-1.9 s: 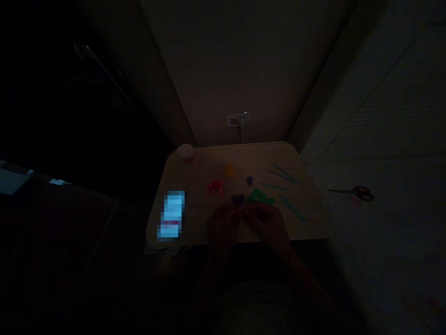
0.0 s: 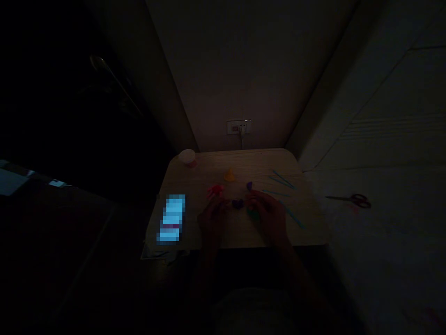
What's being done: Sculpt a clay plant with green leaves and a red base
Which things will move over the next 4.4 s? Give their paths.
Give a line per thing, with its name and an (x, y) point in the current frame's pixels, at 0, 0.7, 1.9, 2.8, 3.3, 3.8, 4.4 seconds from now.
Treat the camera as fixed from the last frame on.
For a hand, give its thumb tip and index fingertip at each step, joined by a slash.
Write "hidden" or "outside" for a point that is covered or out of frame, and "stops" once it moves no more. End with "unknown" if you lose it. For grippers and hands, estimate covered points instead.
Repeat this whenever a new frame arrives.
left hand: (224, 204)/(226, 200) (225, 204)/(226, 202) (224, 205)/(228, 205) (227, 208)/(230, 207) (225, 208)/(226, 209) (226, 208)/(228, 205) (225, 208)/(228, 205)
right hand: (252, 200)/(249, 195) (250, 202)/(247, 197) (259, 197)/(253, 203) (239, 207)/(241, 199) (241, 207)/(238, 202) (245, 209)/(234, 207) (233, 216)/(232, 204)

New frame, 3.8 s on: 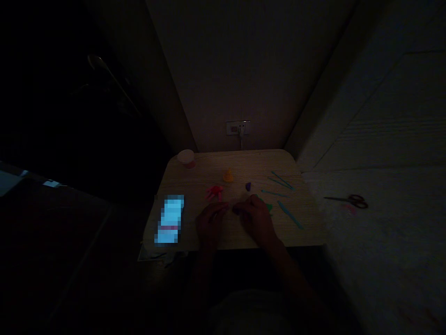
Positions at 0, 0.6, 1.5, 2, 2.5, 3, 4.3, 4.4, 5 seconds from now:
larger dark purple clay piece: (237, 210) (236, 212) (236, 210) (234, 210) (236, 210) (238, 210) (228, 205) stops
left hand: (225, 208)/(226, 206) (224, 209)/(227, 205) (223, 207)/(227, 205) (226, 208)/(230, 205) (227, 210)/(234, 206) (227, 213)/(235, 205) (224, 208)/(228, 198) (224, 208)/(226, 198) (229, 209)/(230, 201)
right hand: (244, 210)/(233, 208) (232, 217)/(231, 205) (234, 215)/(231, 203) (231, 215)/(228, 206) (231, 216)/(229, 206) (231, 215)/(229, 206) (244, 203)/(248, 211) (246, 202)/(246, 210) (246, 203)/(242, 202)

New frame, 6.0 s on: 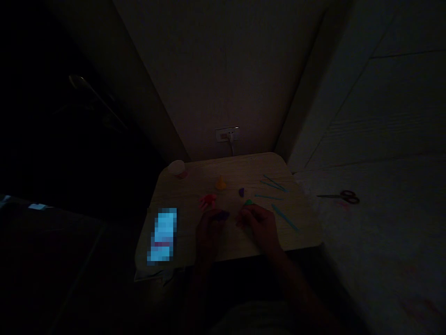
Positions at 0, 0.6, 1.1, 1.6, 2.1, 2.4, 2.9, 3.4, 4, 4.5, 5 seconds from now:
right hand: (240, 209)/(239, 217) (241, 209)/(238, 208) (242, 209)/(238, 206) (239, 212)/(247, 217) (247, 204)/(243, 200) (247, 204)/(251, 203) (240, 211)/(240, 206) (243, 208)/(241, 208) (238, 213)/(238, 214) stops

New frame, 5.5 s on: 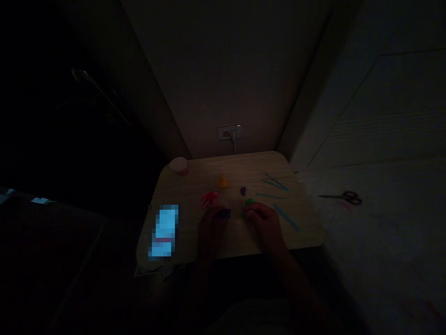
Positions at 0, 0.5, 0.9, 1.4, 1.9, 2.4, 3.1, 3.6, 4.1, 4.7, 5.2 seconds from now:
right hand: (244, 210)/(245, 213) (245, 207)/(243, 207) (244, 212)/(248, 213) (246, 205)/(244, 207) (248, 204)/(242, 201) (242, 212)/(246, 212) (247, 208)/(246, 214) (241, 210)/(240, 205) (239, 213)/(244, 213) (243, 209)/(242, 207) (251, 203)/(243, 208)

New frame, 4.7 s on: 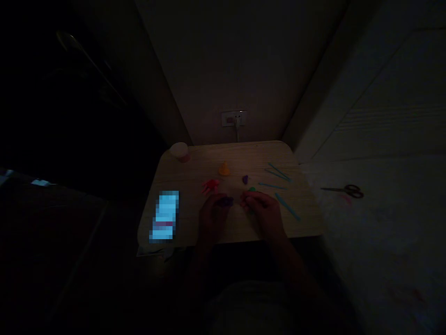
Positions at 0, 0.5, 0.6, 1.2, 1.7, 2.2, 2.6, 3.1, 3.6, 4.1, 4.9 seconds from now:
right hand: (245, 197)/(243, 195) (252, 191)/(244, 197) (253, 190)/(244, 193) (245, 197)/(248, 202) (244, 199)/(249, 197) (255, 191)/(249, 198) (249, 195)/(247, 195) (240, 200)/(241, 199) (248, 194)/(245, 200) (242, 198)/(248, 198) (245, 196)/(241, 196)

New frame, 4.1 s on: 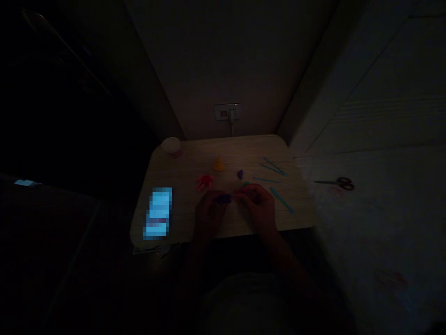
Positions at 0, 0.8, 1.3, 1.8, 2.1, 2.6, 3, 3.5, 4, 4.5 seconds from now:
small purple clay lump: (240, 174) (240, 174) (240, 174) (240, 174) (240, 174) (240, 174) (240, 174) (240, 174) (239, 174) (235, 186)
right hand: (236, 193)/(243, 193) (239, 191)/(235, 191) (242, 189)/(237, 191) (236, 195)/(235, 196) (234, 197)/(231, 196) (235, 196)/(230, 196) (233, 199)/(228, 199) (234, 197)/(230, 198) (237, 178)/(236, 173) (235, 184)/(234, 188)

